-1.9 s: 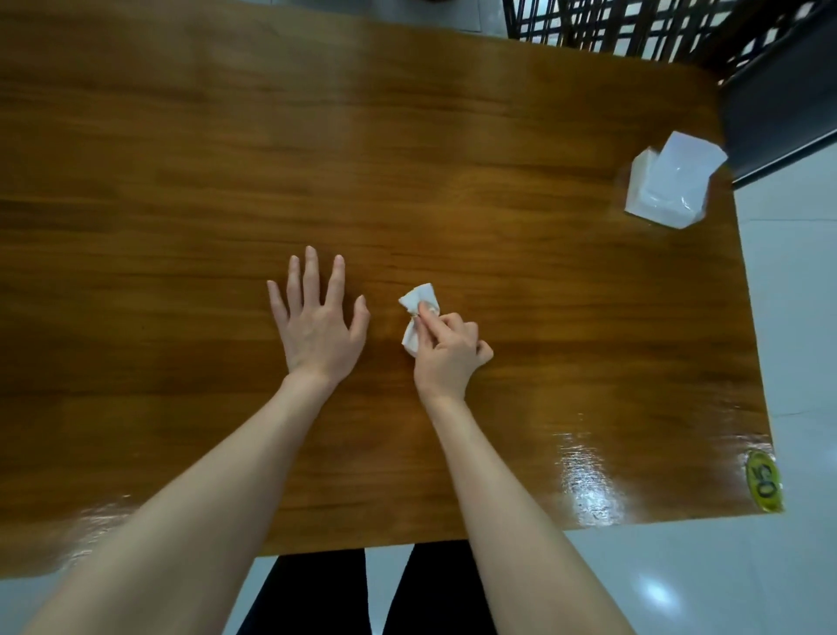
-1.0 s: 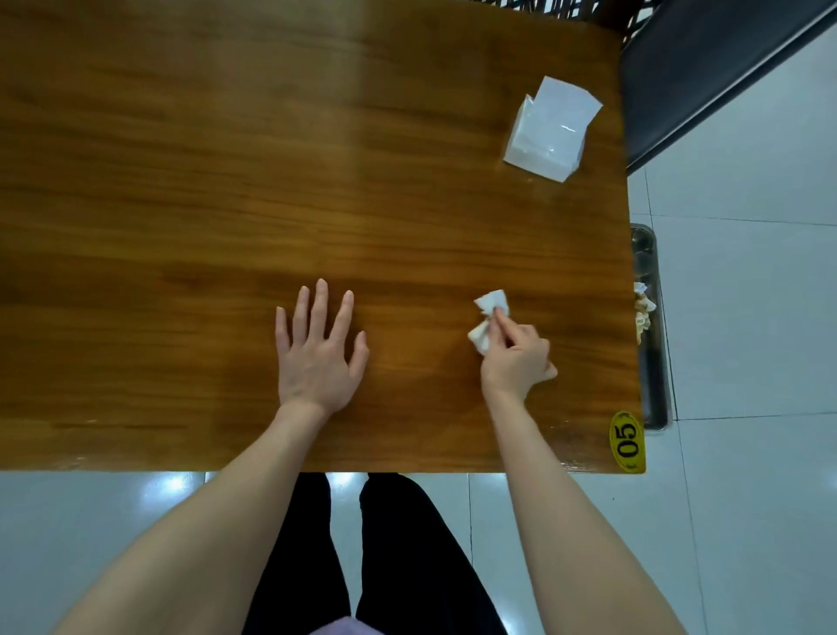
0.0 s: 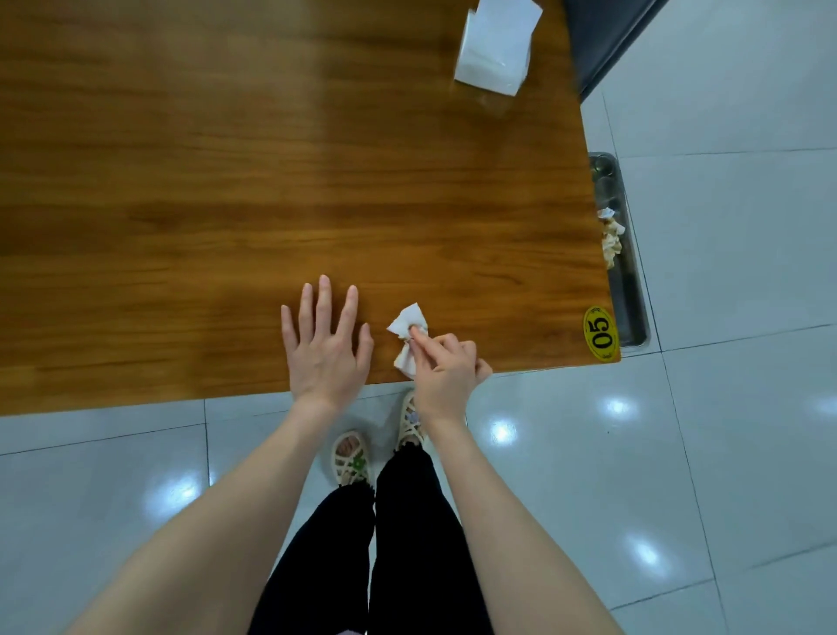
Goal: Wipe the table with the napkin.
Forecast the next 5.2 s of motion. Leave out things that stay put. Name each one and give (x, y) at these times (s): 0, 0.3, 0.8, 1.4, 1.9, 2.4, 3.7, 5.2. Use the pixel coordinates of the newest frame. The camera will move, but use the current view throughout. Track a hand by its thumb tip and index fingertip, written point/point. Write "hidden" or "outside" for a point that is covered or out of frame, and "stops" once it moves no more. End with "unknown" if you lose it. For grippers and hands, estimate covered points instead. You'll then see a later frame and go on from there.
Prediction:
crumpled white napkin: (408, 335) (481, 319) (414, 347) (439, 327) (476, 293) (506, 251) (648, 195) hidden
left hand: (365, 324)/(347, 289) (368, 323)/(349, 289) (369, 321)/(347, 289) (366, 323)/(347, 290) (442, 292)/(423, 260) (480, 261)/(456, 231) (647, 174)/(625, 147) (627, 92)/(592, 76)
right hand: (414, 336)/(415, 324) (486, 320)/(485, 309) (430, 349)/(423, 342) (447, 326)/(445, 320) (492, 288)/(488, 282) (530, 238)/(522, 234) (674, 181)/(675, 177) (636, 83)/(629, 84)

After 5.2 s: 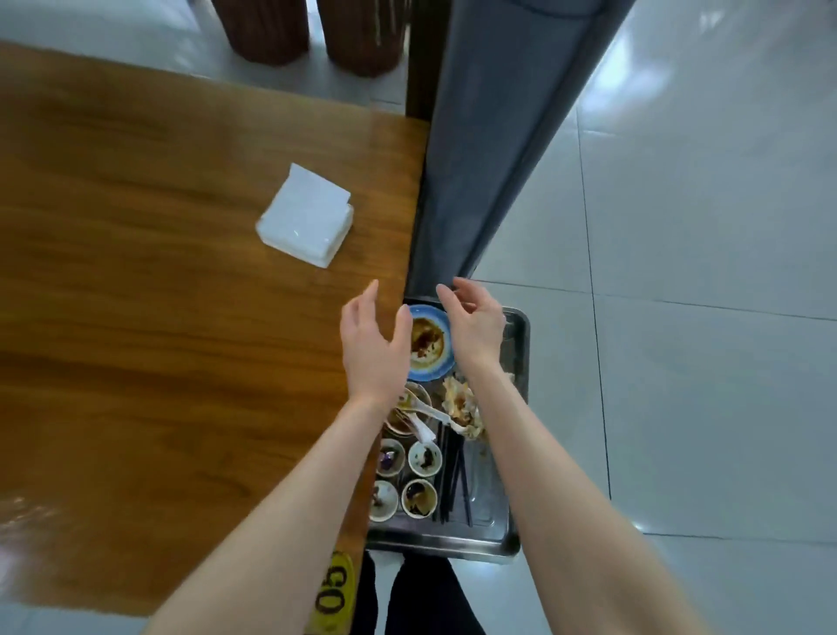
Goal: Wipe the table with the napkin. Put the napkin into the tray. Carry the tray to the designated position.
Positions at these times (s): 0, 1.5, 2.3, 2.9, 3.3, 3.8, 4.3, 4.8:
white tissue pack: (306, 219) (509, 413) (484, 471) stops
metal tray of dirty dishes: (442, 427) (442, 427) (442, 427) (442, 427) (442, 427) (442, 427) (442, 427) (456, 417)
left hand: (403, 301)/(375, 274) (488, 435)/(484, 428) (459, 491)/(452, 477) (458, 469)/(441, 460) (459, 453)/(447, 455) (475, 479)/(462, 483) (481, 497)/(475, 499) (460, 522)/(461, 535)
right hand: (441, 284)/(449, 278) (533, 440)/(538, 427) (503, 492)/(503, 481) (491, 431)/(496, 423) (480, 407)/(478, 406) (491, 402)/(490, 402) (499, 348)/(502, 349) (477, 305)/(477, 304)

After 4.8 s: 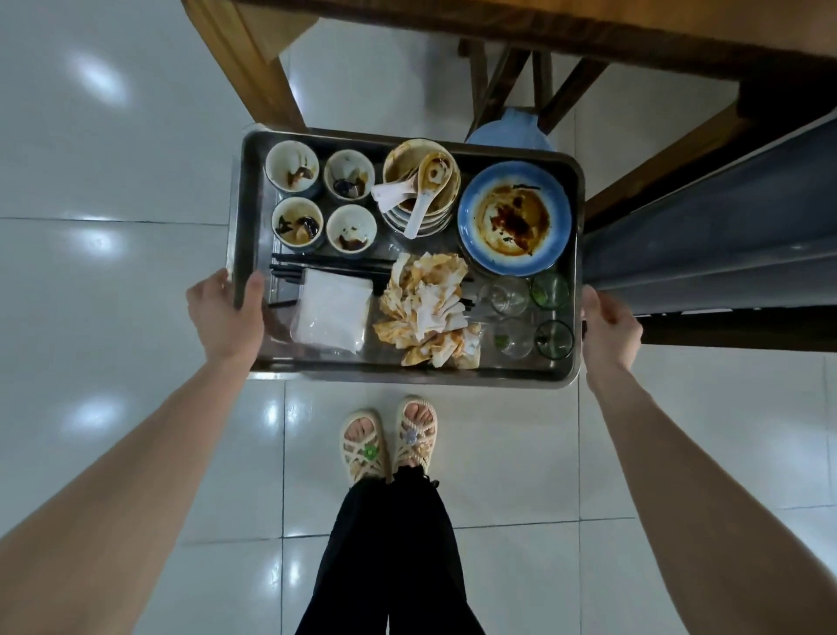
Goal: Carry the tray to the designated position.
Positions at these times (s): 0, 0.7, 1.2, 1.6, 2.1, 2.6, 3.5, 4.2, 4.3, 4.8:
metal tray of dirty dishes: (408, 257) (407, 261) (409, 266) (397, 321) (386, 506) outside outside outside outside outside
left hand: (260, 269)/(248, 284) (229, 259)/(235, 280) (225, 258)/(235, 292) (141, 319)/(160, 350) outside unknown
right hand: (585, 288)/(581, 295) (572, 284)/(567, 313) (571, 286)/(578, 322) (617, 340)/(629, 390) outside outside outside outside outside outside

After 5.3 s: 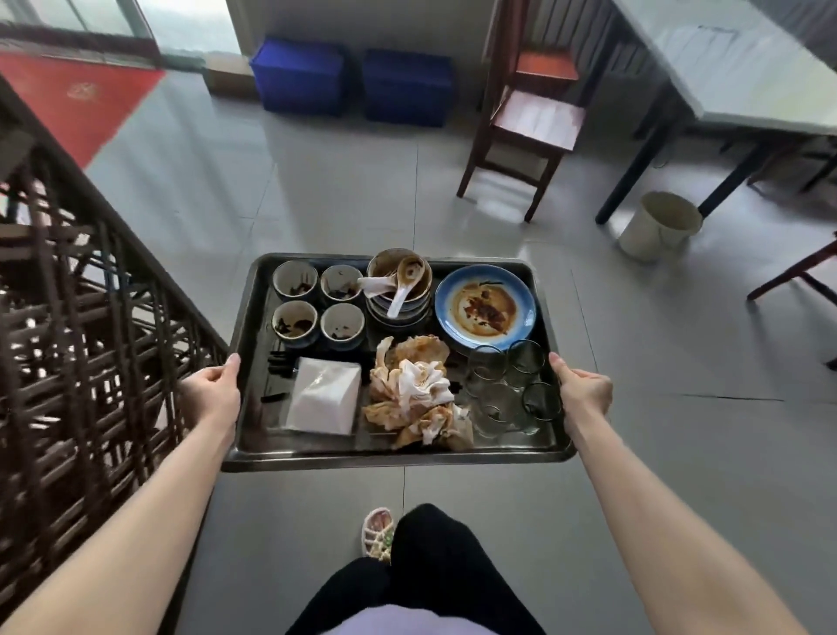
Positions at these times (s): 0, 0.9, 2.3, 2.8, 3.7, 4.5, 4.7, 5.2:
metal tray of dirty dishes: (398, 359) (341, 94) outside outside (296, 27) (299, 42) stops
left hand: (235, 353)/(238, 377) (242, 97)/(247, 113) outside outside (255, 19)/(256, 29) (260, 35)/(261, 44) stops
right hand: (548, 353)/(551, 382) (427, 86)/(431, 98) outside outside (337, 31)/(335, 32) (338, 47)/(336, 49) stops

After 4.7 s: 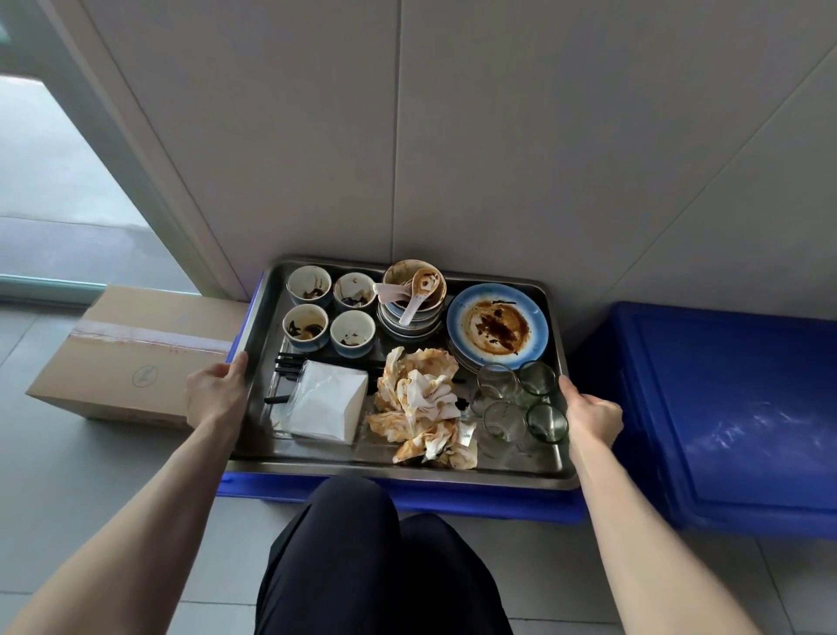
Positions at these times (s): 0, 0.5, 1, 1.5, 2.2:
left hand: (242, 349)/(247, 376) (245, 353)/(250, 376) (239, 367)/(239, 376) (241, 362)/(236, 363) (249, 359)/(232, 357)
right hand: (562, 378)/(561, 407) (560, 378)/(557, 408) (560, 387)/(558, 403) (560, 387)/(559, 398) (564, 380)/(571, 381)

